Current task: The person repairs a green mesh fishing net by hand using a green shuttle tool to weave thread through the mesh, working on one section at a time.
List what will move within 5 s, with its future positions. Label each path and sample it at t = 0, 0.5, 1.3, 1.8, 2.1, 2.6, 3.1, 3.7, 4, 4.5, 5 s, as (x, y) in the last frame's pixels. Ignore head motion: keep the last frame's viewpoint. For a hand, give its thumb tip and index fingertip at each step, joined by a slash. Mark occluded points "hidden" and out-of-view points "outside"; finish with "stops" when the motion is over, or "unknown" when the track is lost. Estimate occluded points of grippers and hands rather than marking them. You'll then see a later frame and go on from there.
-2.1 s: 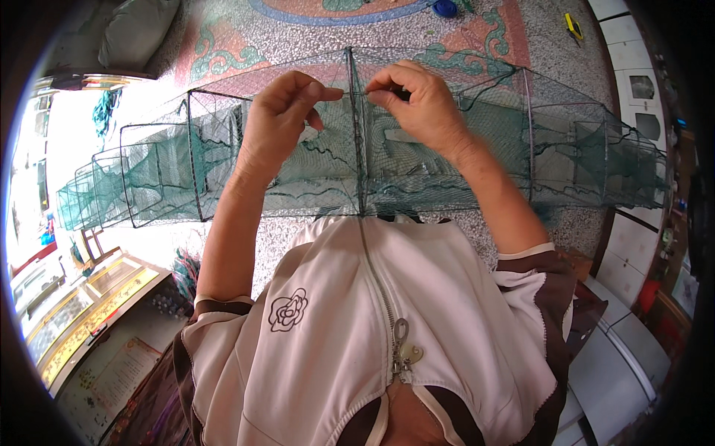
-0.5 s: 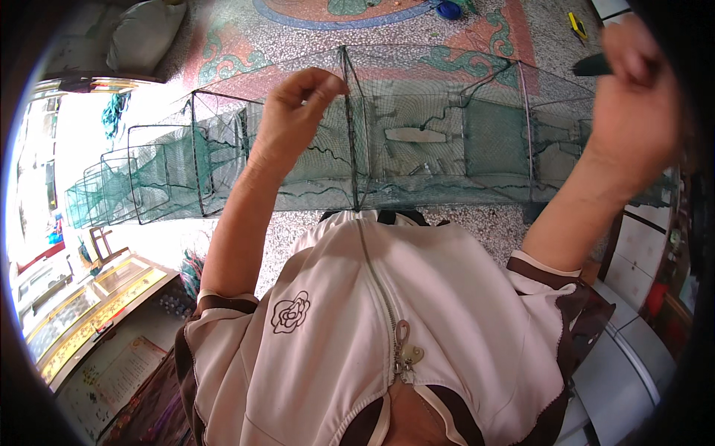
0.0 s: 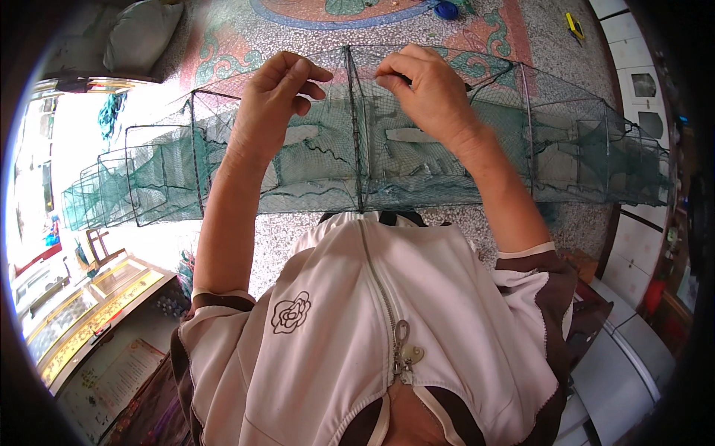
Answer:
green netting shuttle with thread: (409, 81) (390, 79) (300, 96) (596, 77) (557, 62) (441, 76) (380, 74) (420, 56) (451, 45) (530, 26) (419, 60)
left hand: (302, 62)/(314, 71) (306, 65)/(315, 76) (307, 75)/(312, 73) (351, 92)/(363, 70) (335, 67)/(342, 69) (316, 48)/(324, 57) (305, 52)/(315, 59) (300, 60)/(310, 64) (316, 63)/(319, 60) (351, 83)/(366, 61) (304, 20)/(317, 30)
right hand: (380, 79)/(382, 74) (354, 78)/(365, 60) (261, 100)/(272, 93) unknown

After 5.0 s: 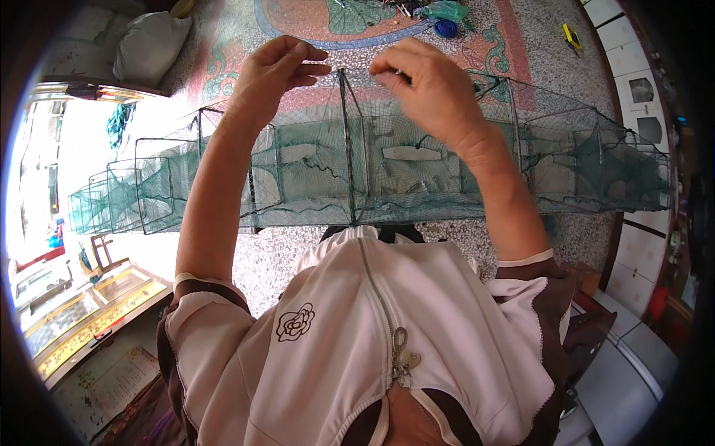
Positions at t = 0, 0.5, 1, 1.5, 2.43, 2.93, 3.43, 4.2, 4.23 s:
green netting shuttle with thread: (409, 80) (409, 104) (396, 104) (382, 104) hidden hidden (424, 75) hidden hidden
left hand: (303, 44)/(315, 53) (329, 67)/(331, 71) (330, 77)/(328, 81) (310, 64)/(314, 68) (327, 68)/(333, 65) (308, 54)/(313, 72) (305, 44)/(313, 50) (328, 69)/(332, 77) (328, 69)/(333, 77)
right hand: (380, 71)/(378, 69) (360, 85)/(367, 80) (352, 87)/(350, 77) (316, 78)/(332, 74) unknown

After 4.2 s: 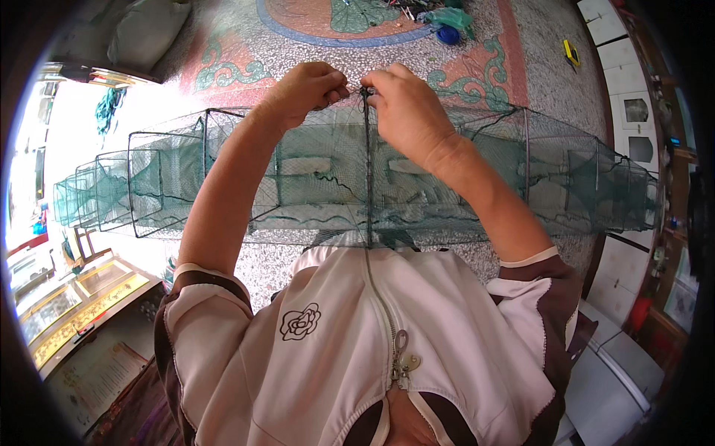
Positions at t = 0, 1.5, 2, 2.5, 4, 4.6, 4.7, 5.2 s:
green netting shuttle with thread: hidden outside (413, 62) hidden (612, 42) (423, 127) (419, 126) hidden
left hand: (345, 73)/(348, 81) (353, 82)/(364, 77) (334, 109)/(349, 97) (338, 127)/(347, 125) (361, 80)/(366, 77) (349, 41)/(355, 51) (352, 45)/(356, 57) (364, 65)/(368, 74)

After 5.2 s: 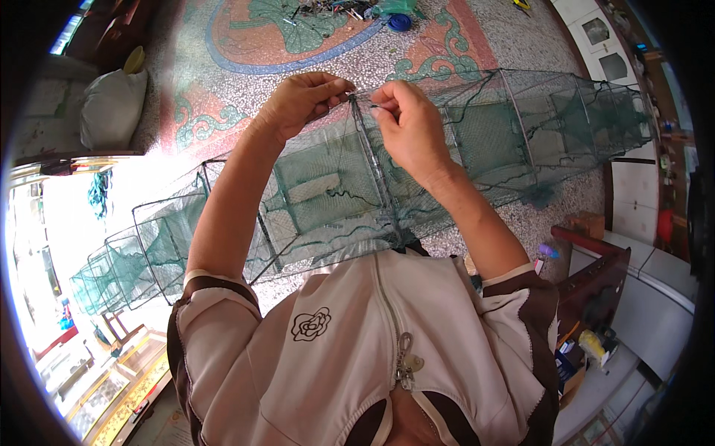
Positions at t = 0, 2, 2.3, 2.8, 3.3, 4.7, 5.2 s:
green netting shuttle with thread: hidden outside (429, 109) (413, 118) hidden outside (443, 58)
left hand: (338, 79)/(345, 86) (342, 70)/(348, 78) (337, 53)/(345, 62) (337, 62)/(342, 69) (345, 67)/(350, 74) (356, 87)/(357, 84) (364, 86)/(364, 91)

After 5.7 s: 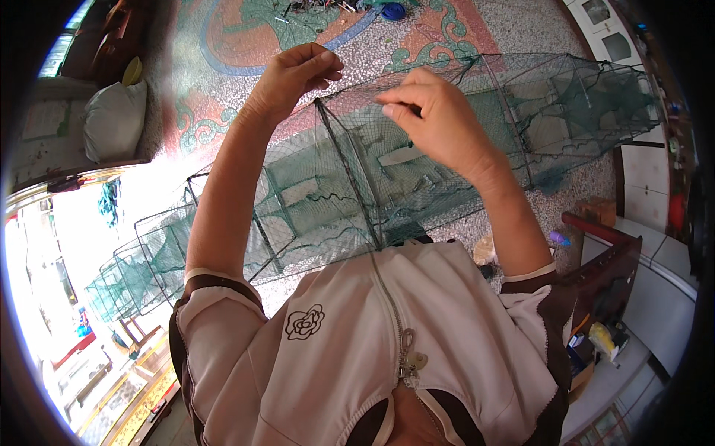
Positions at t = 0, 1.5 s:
right hand: (386, 107)/(381, 96) (339, 76)/(353, 75)

